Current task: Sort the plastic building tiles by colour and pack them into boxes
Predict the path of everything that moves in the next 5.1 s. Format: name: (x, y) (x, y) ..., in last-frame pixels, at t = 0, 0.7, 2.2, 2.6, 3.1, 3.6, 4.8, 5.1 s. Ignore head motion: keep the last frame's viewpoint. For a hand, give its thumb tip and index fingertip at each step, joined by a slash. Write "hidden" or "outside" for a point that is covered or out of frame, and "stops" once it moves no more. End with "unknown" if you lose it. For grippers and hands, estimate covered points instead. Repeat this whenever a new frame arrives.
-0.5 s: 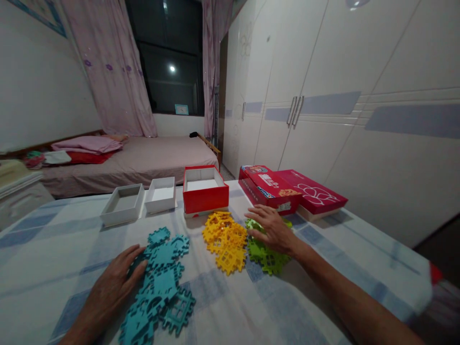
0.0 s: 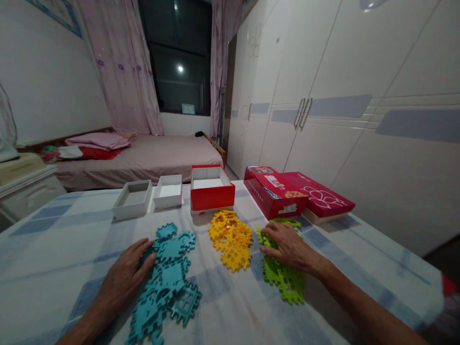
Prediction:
open red cardboard box: (212, 188) (212, 188) (212, 188) (212, 188) (212, 188) (212, 188) (251, 170) (372, 228)
bunch of green tiles: (280, 234) (279, 235) (275, 241) (278, 230) (227, 171) (202, 183) (410, 259) (410, 259)
stack of green tiles: (285, 275) (285, 285) stops
bunch of yellow tiles: (231, 238) (225, 249) (231, 252) stops
right hand: (260, 246)/(260, 231) (218, 242)/(218, 222) (272, 233)/(271, 228) (284, 225)/(283, 223) (230, 167)/(230, 166) (205, 188)/(206, 181) (277, 197)/(277, 192) (453, 298)/(459, 285)

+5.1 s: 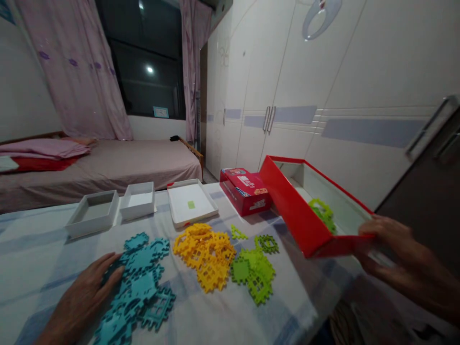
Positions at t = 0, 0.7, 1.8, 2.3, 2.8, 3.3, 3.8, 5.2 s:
open red cardboard box: (313, 211) (334, 255) (327, 234) (331, 232) (327, 229) stops
stack of green tiles: (254, 273) (254, 273) (254, 273) (254, 273) (254, 273) (246, 266) (241, 269) (309, 195)
right hand: (357, 252)/(359, 242) (333, 295)/(333, 280) (353, 262)/(348, 258) (363, 253)/(357, 256) (320, 247)/(319, 232) (238, 281)/(235, 259) (230, 292)/(233, 250) (298, 198)/(310, 192)

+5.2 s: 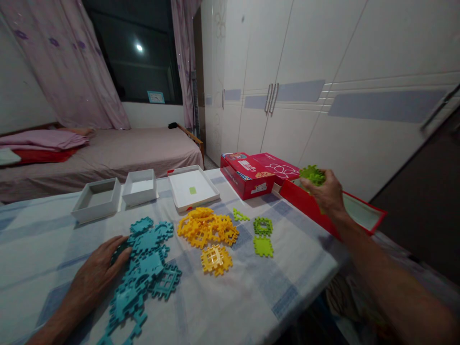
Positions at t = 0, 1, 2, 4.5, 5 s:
stack of green tiles: (312, 176) (328, 203) stops
few loose green tiles: (263, 227) (268, 225) (246, 212) hidden hidden
right hand: (300, 179)/(313, 174) (266, 226)/(270, 226) (247, 217)/(250, 210) (373, 212)/(372, 215) (372, 210)/(366, 209)

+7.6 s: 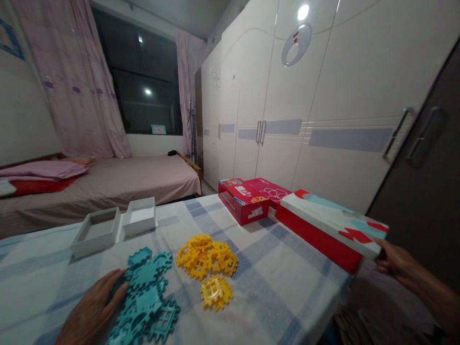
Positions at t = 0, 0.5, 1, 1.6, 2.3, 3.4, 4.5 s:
white patterned box lid: (332, 218) (326, 220) (317, 224) stops
small white box: (139, 216) (139, 216) (139, 216) (139, 216) (165, 223) (276, 239) (276, 239)
bunch of yellow tiles: (207, 258) (207, 258) (207, 258) (207, 258) (207, 258) (207, 258) (198, 256)
right hand: (370, 238)/(377, 247) (365, 235)/(377, 245) (338, 234)/(341, 226) (160, 236)/(150, 221) (171, 238)/(183, 228) (229, 261)/(229, 238) (199, 265)/(201, 240)

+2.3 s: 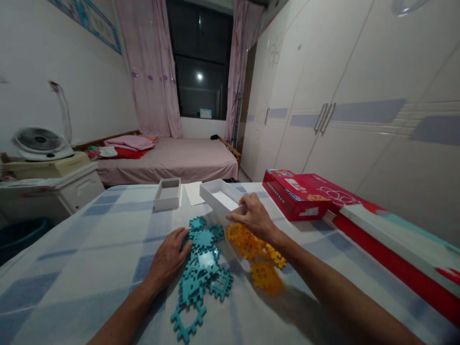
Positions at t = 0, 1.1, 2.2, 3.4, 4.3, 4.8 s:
small white box: (223, 200) (353, 252) stops
bunch of yellow tiles: (253, 245) (253, 245) (245, 238) (250, 241) (350, 212) (337, 230)
right hand: (229, 215)/(238, 209) (283, 255)/(283, 231) (249, 247)/(250, 224) (260, 236)/(256, 226) (336, 198)/(344, 201) (325, 225)/(325, 221)

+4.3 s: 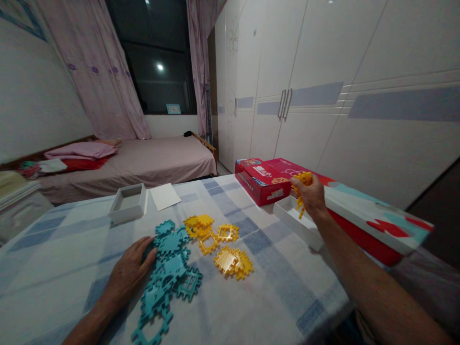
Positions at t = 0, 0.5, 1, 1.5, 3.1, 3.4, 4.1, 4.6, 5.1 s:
bunch of yellow tiles: (302, 189) (293, 207) (305, 222) stops
few yellow tiles: (228, 257) (228, 257) (223, 249) (228, 237) (288, 206) hidden hidden hidden hidden
handful of yellow tiles: (241, 265) (241, 265) (241, 265) (241, 265) (241, 265) (241, 265) (238, 261) (204, 233) (201, 227)
right hand: (290, 178)/(298, 180) (284, 205)/(285, 200) (215, 271)/(213, 231) (222, 243)/(223, 232) (286, 208)/(281, 204) unknown

